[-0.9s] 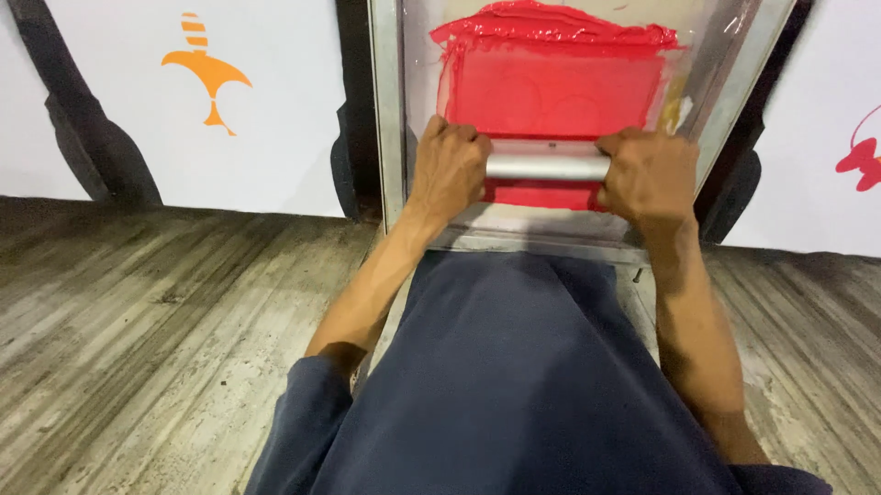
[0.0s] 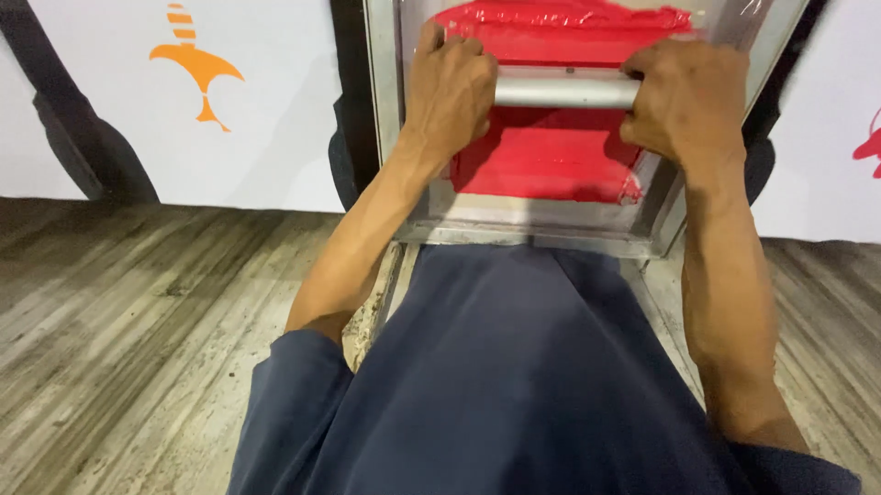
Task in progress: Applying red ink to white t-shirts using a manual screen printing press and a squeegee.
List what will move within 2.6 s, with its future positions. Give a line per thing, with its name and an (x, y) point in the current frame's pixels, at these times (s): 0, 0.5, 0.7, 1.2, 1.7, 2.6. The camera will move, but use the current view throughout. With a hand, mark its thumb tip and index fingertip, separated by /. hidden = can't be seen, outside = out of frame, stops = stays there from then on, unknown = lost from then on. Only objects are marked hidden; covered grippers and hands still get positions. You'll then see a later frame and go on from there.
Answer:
silver metal squeegee: (566, 89) (546, 181) (540, 212) (568, 83) (572, 63) (599, 121)
left hand: (462, 87)/(471, 98) (473, 192)/(474, 178) (475, 204)/(475, 192) (459, 89)/(465, 97) (474, 48)/(474, 59) (473, 121)/(467, 59)
right hand: (638, 127)/(640, 99) (611, 195)/(608, 185) (591, 206)/(597, 200) (649, 115)/(641, 97) (663, 84)/(647, 61) (640, 181)/(668, 174)

